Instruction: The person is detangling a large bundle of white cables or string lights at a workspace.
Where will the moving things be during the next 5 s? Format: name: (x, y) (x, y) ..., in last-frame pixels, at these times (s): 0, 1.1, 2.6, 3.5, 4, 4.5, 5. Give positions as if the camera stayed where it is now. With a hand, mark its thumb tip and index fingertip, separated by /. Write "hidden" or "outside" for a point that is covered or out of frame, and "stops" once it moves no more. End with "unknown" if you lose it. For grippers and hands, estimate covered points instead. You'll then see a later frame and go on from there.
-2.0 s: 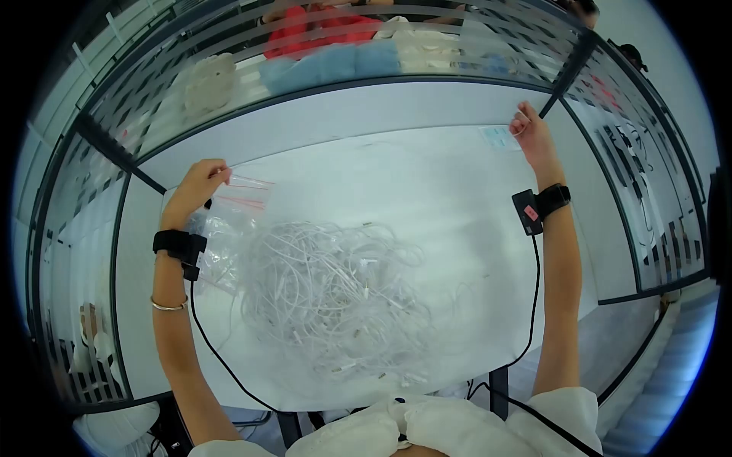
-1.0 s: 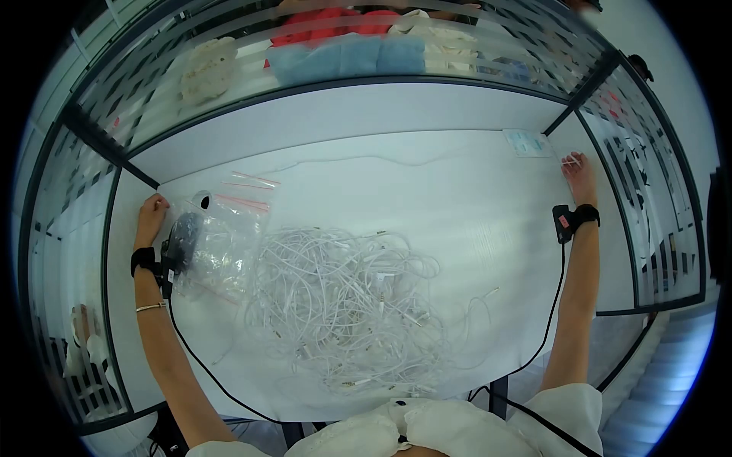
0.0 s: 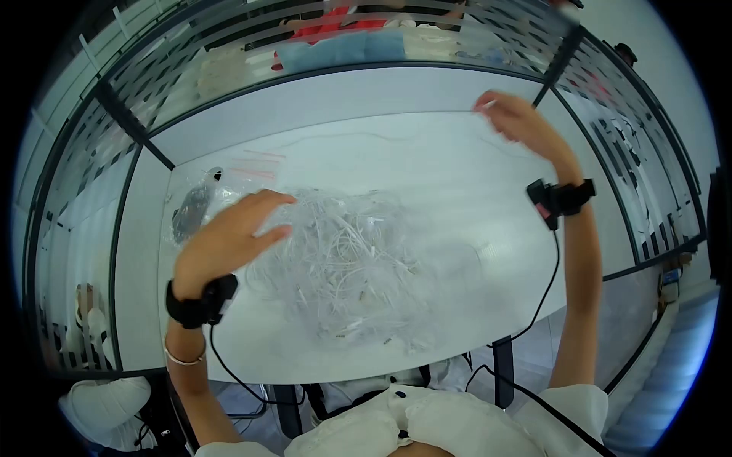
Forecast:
left hand: (287, 231)/(288, 201) (337, 250)/(343, 247) (305, 229)/(309, 223) (333, 258)/(344, 244) (287, 229)/(295, 226) (256, 227)/(253, 223) (245, 225)/(242, 214)
right hand: (486, 115)/(480, 116) (375, 258)/(377, 250) (433, 208)/(425, 200) (398, 231)/(404, 222) (458, 169)/(456, 173) (521, 156)/(507, 157) (546, 158)/(533, 158)

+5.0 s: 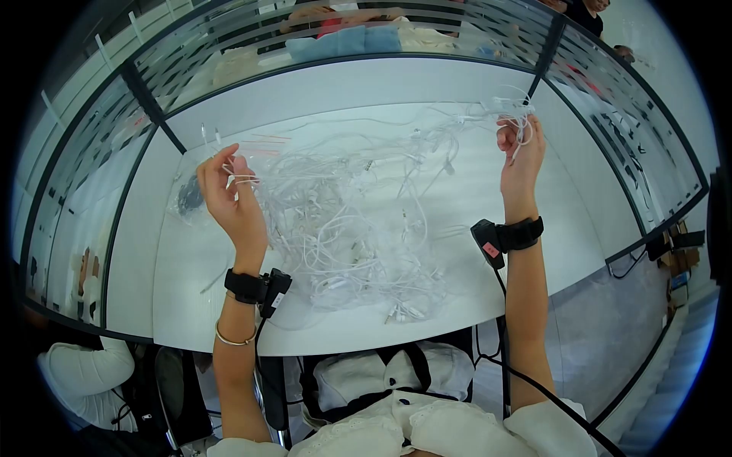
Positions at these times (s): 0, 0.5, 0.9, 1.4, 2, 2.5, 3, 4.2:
tangled bundle of white cables: (349, 226) (352, 233) (351, 236) (350, 231) (354, 220) (364, 209) (353, 208) (370, 203)
left hand: (242, 158)/(242, 149) (300, 177)/(302, 171) (316, 192)/(316, 185) (301, 186)/(299, 182) (311, 195)/(311, 177) (361, 252)/(372, 228) (332, 233)/(341, 213) (307, 207)/(307, 183)
right hand: (529, 113)/(517, 116) (477, 115)/(472, 118) (432, 191)/(426, 187) (393, 277)/(381, 257) (412, 215)/(408, 207) (437, 212)/(426, 192) (385, 246)/(378, 240) (414, 181)/(417, 178)

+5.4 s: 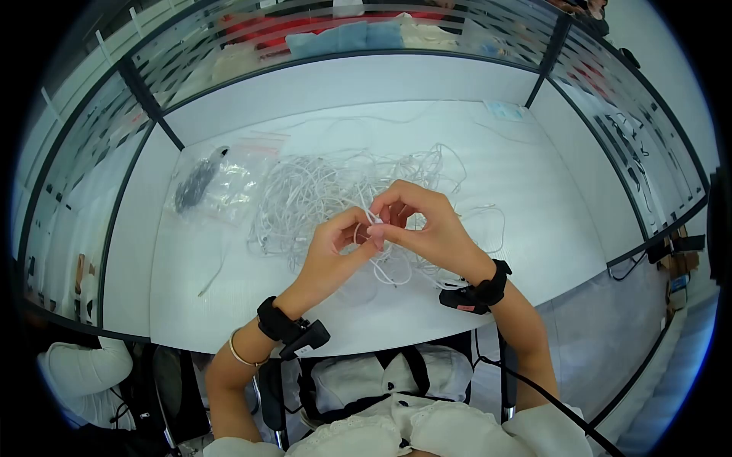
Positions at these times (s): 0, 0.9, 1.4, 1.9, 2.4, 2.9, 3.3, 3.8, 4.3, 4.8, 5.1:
left hand: (379, 240)/(382, 228) (365, 229)/(363, 214) (351, 217)/(345, 203) (321, 198)/(312, 188) (347, 214)/(345, 199) (349, 219)/(355, 201) (381, 240)/(377, 220) (365, 230)/(364, 230) (341, 212)/(347, 203) (348, 216)/(351, 207) (357, 221)/(359, 213)
right hand: (376, 234)/(376, 216) (381, 227)/(390, 219) (429, 172)/(425, 180) (457, 160)/(451, 172) (393, 225)/(384, 208) (393, 226)/(402, 221) (389, 226)/(399, 222) (398, 211)/(394, 190) (396, 209)/(397, 172) (380, 236)/(379, 221) (383, 226)/(386, 215)

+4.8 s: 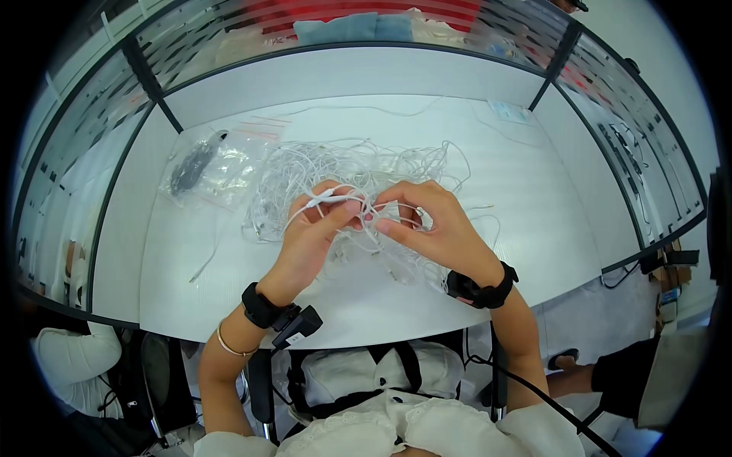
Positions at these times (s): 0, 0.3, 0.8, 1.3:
left hand: (351, 205)/(354, 196) (361, 210)/(362, 202) (366, 215)/(363, 201) (372, 218)/(368, 206)
right hand: (384, 226)/(383, 211) (387, 216)/(390, 206) (386, 214)/(390, 204) (389, 210)/(390, 198)

